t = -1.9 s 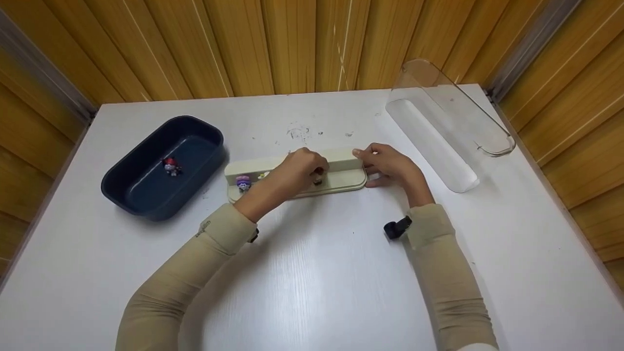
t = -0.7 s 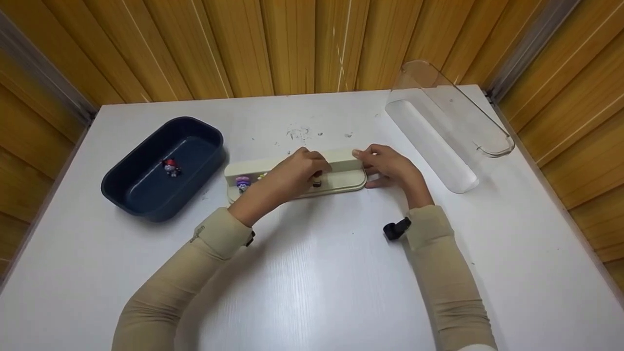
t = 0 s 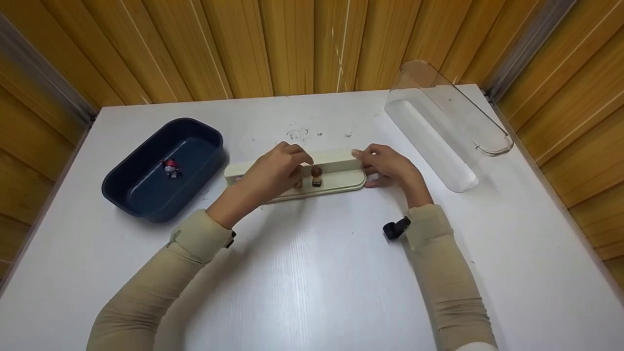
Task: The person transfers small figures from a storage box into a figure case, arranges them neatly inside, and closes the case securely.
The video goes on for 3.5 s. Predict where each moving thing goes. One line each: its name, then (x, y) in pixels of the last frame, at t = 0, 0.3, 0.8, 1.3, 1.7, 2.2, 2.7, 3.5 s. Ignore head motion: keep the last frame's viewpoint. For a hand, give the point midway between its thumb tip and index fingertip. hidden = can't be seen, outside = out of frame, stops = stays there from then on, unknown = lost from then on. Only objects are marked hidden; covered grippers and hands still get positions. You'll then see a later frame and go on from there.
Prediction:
left hand: (310, 171) (295, 168) (258, 165) (213, 160) (192, 165) (185, 167) (177, 168) (177, 167)

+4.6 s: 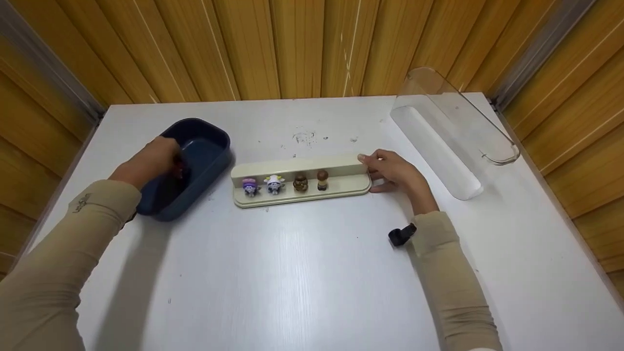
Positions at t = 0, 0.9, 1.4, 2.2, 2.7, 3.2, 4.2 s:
small figure with red and black hat: (179, 171) (170, 169) (184, 156) (244, 170) (254, 191) (259, 195) (271, 195)
left hand: (187, 174) (176, 177) (193, 159) (255, 176) (266, 198) (271, 201) (284, 202)

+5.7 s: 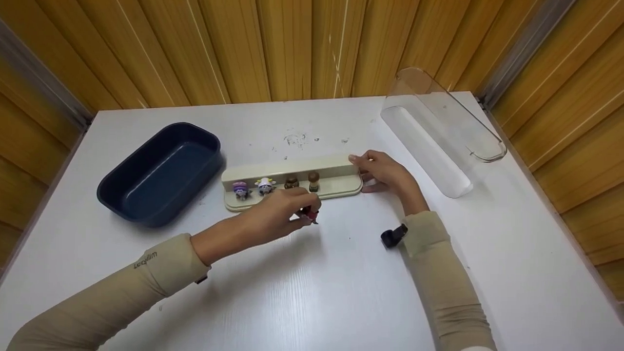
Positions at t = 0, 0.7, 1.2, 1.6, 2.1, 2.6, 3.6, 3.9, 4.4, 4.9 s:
small figure with red and black hat: (309, 214) (332, 205) (339, 187) (343, 177) (341, 177) (343, 180) (343, 179) (343, 178) (340, 181) (337, 180)
left hand: (318, 221) (343, 213) (351, 195) (354, 184) (350, 184) (350, 185) (349, 181) (346, 181) (345, 177) (339, 174)

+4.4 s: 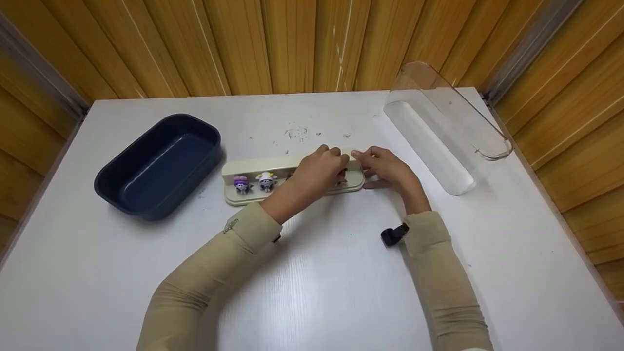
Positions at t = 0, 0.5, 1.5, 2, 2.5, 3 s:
left hand: (347, 173) (342, 170) (247, 171) (234, 173) (229, 171) (233, 167)
right hand: (362, 162) (361, 161) (361, 161) (361, 161) (371, 155) (424, 115)

